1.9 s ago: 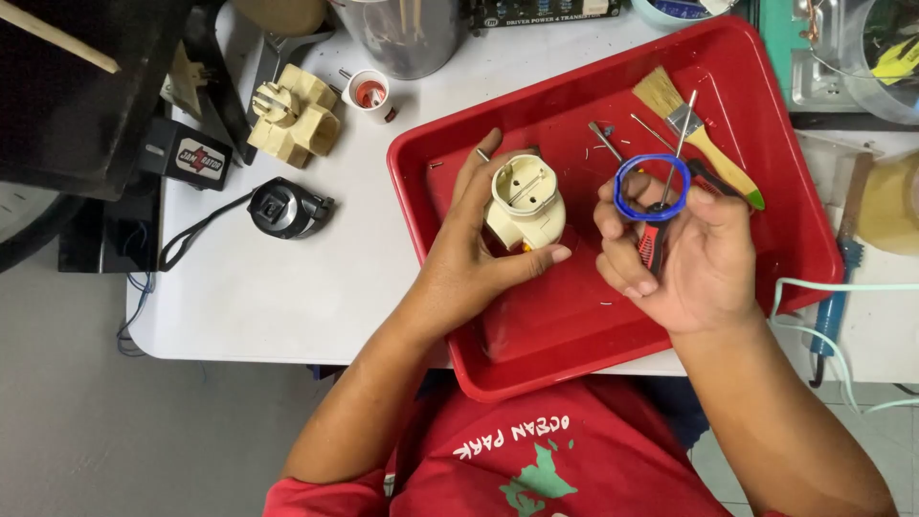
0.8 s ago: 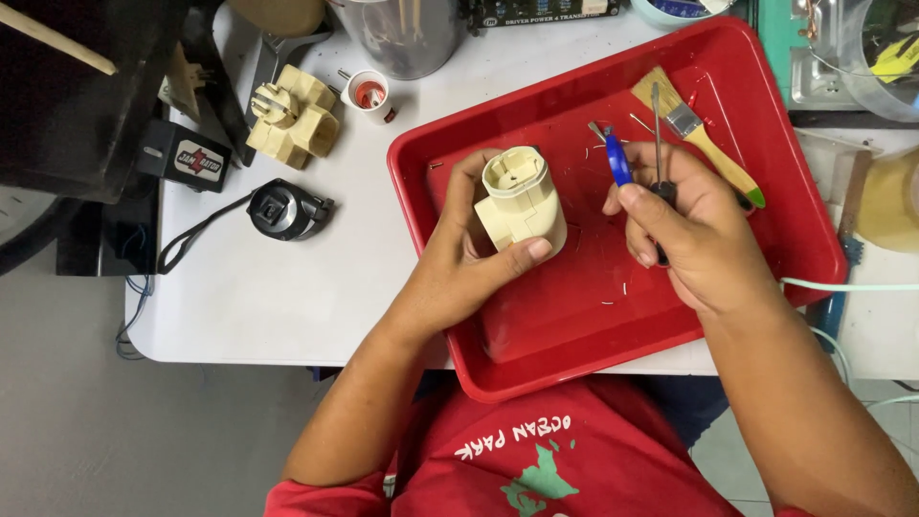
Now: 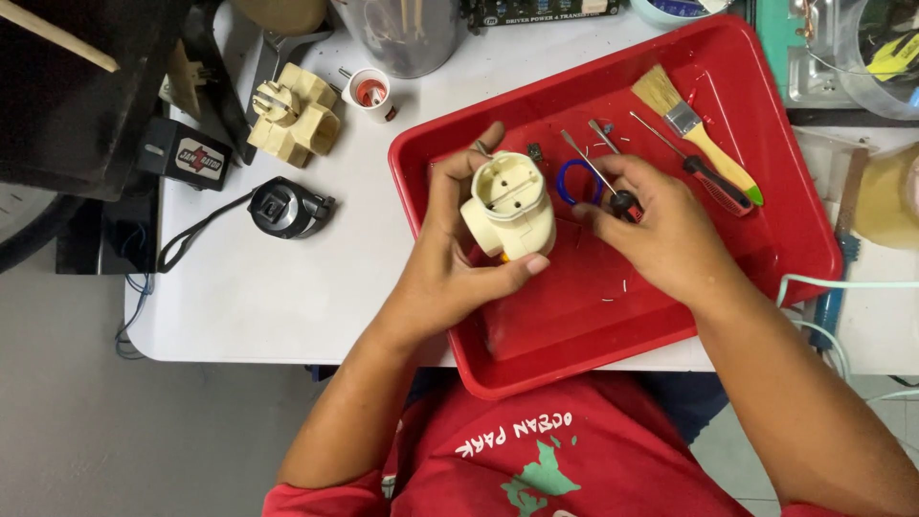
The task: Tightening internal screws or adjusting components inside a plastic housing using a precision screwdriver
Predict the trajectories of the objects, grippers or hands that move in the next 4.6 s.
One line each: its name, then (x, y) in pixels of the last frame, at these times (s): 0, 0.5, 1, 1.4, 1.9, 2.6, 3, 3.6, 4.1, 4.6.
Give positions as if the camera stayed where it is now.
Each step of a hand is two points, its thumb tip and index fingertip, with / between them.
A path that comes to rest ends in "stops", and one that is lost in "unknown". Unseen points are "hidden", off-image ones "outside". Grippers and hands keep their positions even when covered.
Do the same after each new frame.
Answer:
cream multi-socket plug adapter with blue trim: (511, 208) (422, 189) (419, 174) (363, 174) (459, 160) (543, 204) (576, 225) (583, 222) (581, 209) (555, 226)
blue plastic ring: (579, 182) (535, 212) (520, 226) (520, 226) (520, 226) (520, 226) (520, 226) (520, 226) hidden hidden
flat screwdriver with red and black handle: (622, 203) (575, 223) (588, 204) (579, 225) (554, 259) (653, 208) (628, 237) (643, 224) (665, 230) (643, 263)
left hand: (542, 262)/(498, 166) (444, 235)/(388, 138) (393, 203)/(398, 124) (281, 184)/(377, 110) (414, 150)/(442, 104) (581, 257)/(531, 156) (592, 290)/(590, 185) (600, 288)/(597, 187) (605, 315)/(539, 140) (569, 231)/(564, 166)
right hand: (578, 211)/(581, 172) (541, 241)/(546, 193) (562, 206)/(557, 155) (570, 232)/(535, 204) (565, 257)/(543, 240) (620, 197)/(580, 170) (610, 194)/(558, 189) (617, 198)/(571, 209) (593, 257)/(635, 107) (561, 317)/(611, 140)

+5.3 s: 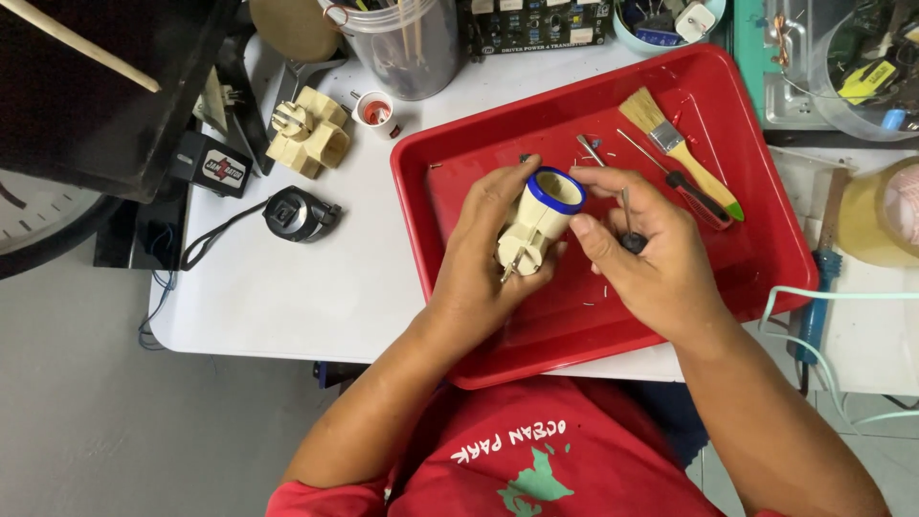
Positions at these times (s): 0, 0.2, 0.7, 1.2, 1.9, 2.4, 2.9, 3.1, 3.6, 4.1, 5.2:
cream multi-socket plug adapter with blue trim: (538, 221) (537, 222) (538, 228) (542, 227) (496, 217) stops
flat screwdriver with red and black handle: (632, 240) (630, 237) (622, 235) (615, 210) (647, 220) (575, 216) (539, 219) (542, 220) (587, 249) (589, 245) (549, 219)
left hand: (558, 248)/(534, 163) (552, 250)/(531, 165) (550, 263)/(520, 179) (543, 226)/(555, 184) (496, 204)/(507, 183) (500, 206)/(502, 184) (496, 208)/(509, 191) (498, 208)/(508, 193) (501, 209)/(504, 193) stops
right hand: (579, 224)/(574, 174) (577, 220)/(569, 176) (572, 217)/(559, 180) (561, 202)/(545, 168) (625, 215)/(618, 268) (592, 252)/(567, 192) (575, 249)/(543, 211) (582, 251)/(550, 216) (594, 262)/(555, 216) (626, 265)/(551, 215) (578, 259)/(552, 203)

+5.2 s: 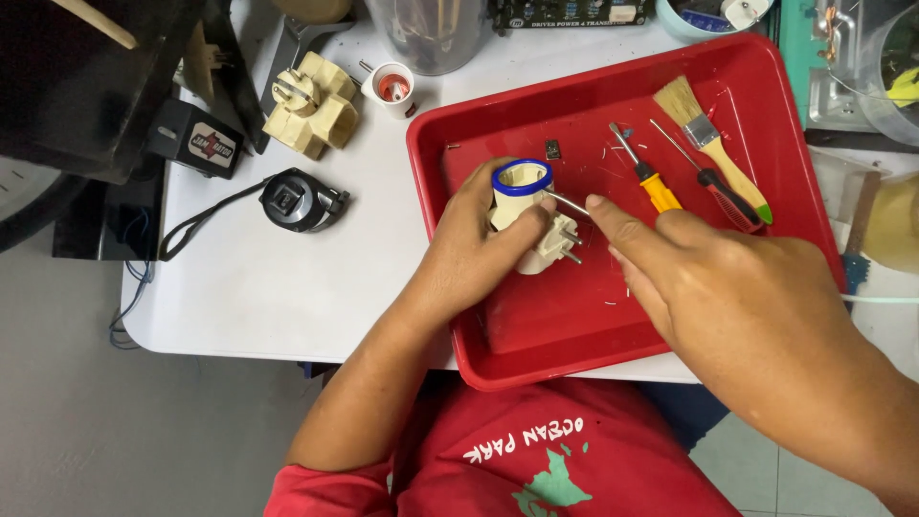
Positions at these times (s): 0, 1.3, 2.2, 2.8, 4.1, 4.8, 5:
left hand: (548, 201)/(542, 182) (528, 194)/(537, 178) (531, 199)/(537, 177) (537, 195)/(541, 165) (531, 195)/(529, 159) stops
right hand: (622, 260)/(597, 198) (628, 253)/(595, 200) (630, 265)/(608, 213) (637, 244)/(618, 204) (632, 248)/(614, 208) (625, 256)/(605, 208) (616, 260)/(600, 204)

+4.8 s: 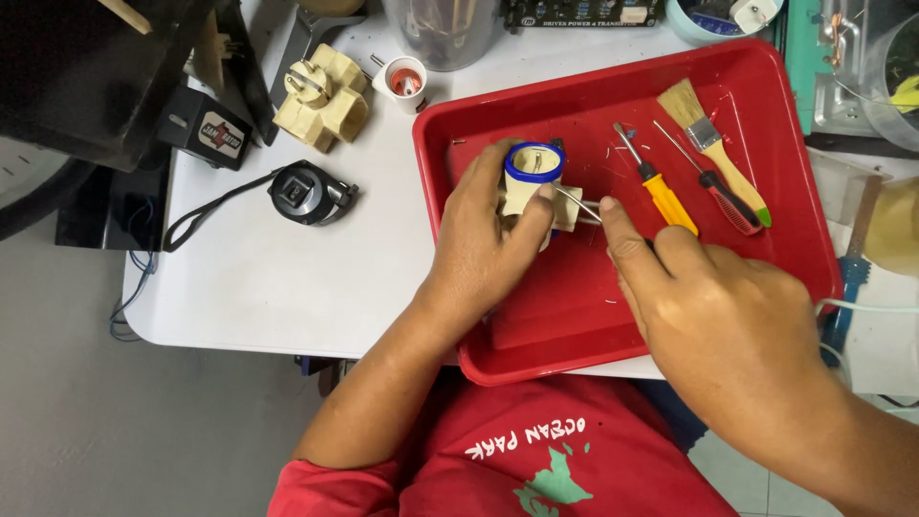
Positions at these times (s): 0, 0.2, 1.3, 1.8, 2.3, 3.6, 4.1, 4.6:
flat screwdriver with red and black handle: (603, 223) (600, 221) (609, 217) (622, 217) stops

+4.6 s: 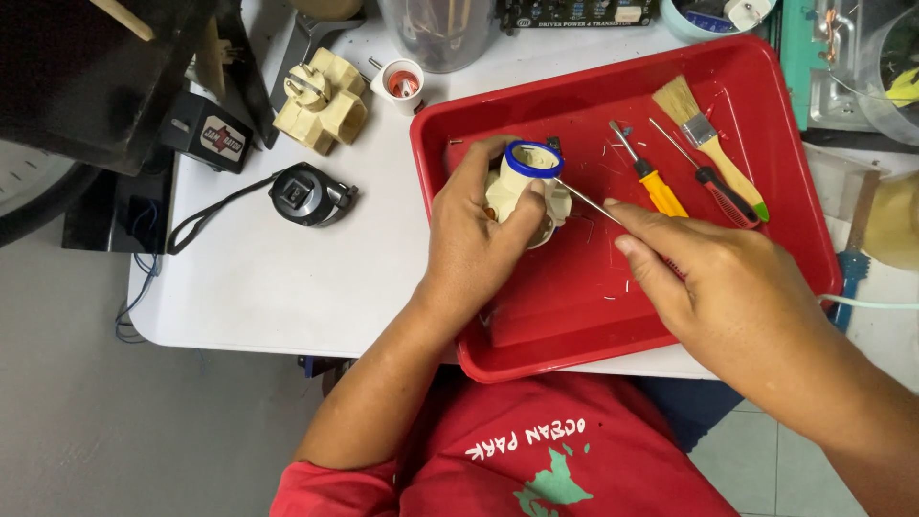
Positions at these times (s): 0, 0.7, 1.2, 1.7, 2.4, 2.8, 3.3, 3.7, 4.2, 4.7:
flat screwdriver with red and black handle: (613, 218) (605, 227) (611, 231) (609, 229) (603, 212) (610, 213) (614, 213) (668, 212) (633, 219) (615, 212)
left hand: (537, 186)/(527, 150) (541, 193)/(530, 154) (540, 191)/(529, 152) (544, 191)/(524, 151) (569, 207)/(516, 149) (568, 205)/(519, 146) (571, 205)/(523, 148) (577, 209)/(527, 144) (551, 176)/(511, 127) (562, 206)/(533, 133)
right hand: (629, 251)/(612, 202) (616, 254)/(610, 208) (622, 259)/(620, 214) (620, 261)/(619, 209) (616, 244)/(616, 198) (617, 237)/(605, 202) (627, 237)/(619, 200) (670, 227)/(654, 210) (600, 213)/(602, 172) (577, 208)/(574, 172)

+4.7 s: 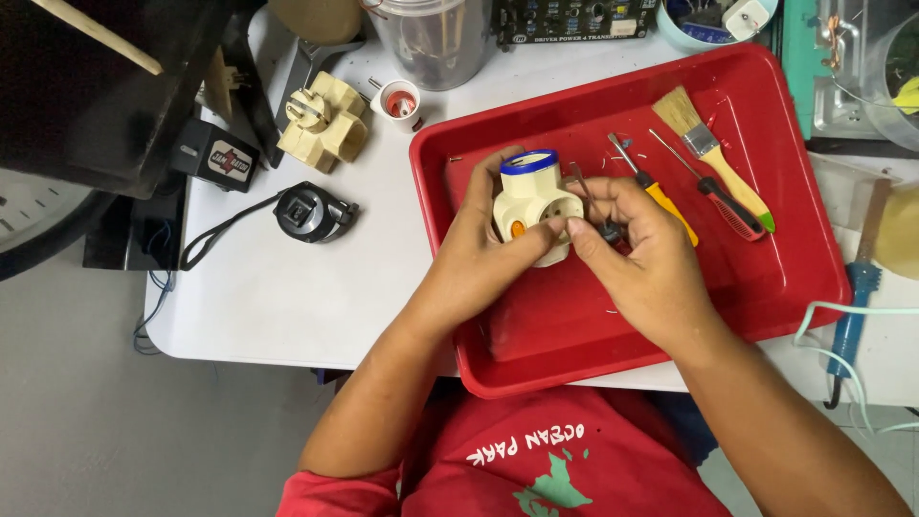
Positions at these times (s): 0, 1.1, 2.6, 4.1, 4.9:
cream multi-socket plug adapter with blue trim: (534, 210) (543, 198) (542, 201) (540, 211) (552, 228)
flat screwdriver with red and black handle: (609, 230) (671, 227) (606, 226) (647, 246) (638, 238)
left hand: (553, 225)/(526, 152) (583, 246)/(528, 151) (586, 241)/(533, 172) (581, 227)/(524, 183) (590, 238)/(546, 210)
right hand: (571, 225)/(568, 190) (658, 246)/(643, 186) (628, 272)/(614, 216) (640, 264)/(635, 232) (663, 265)/(641, 232)

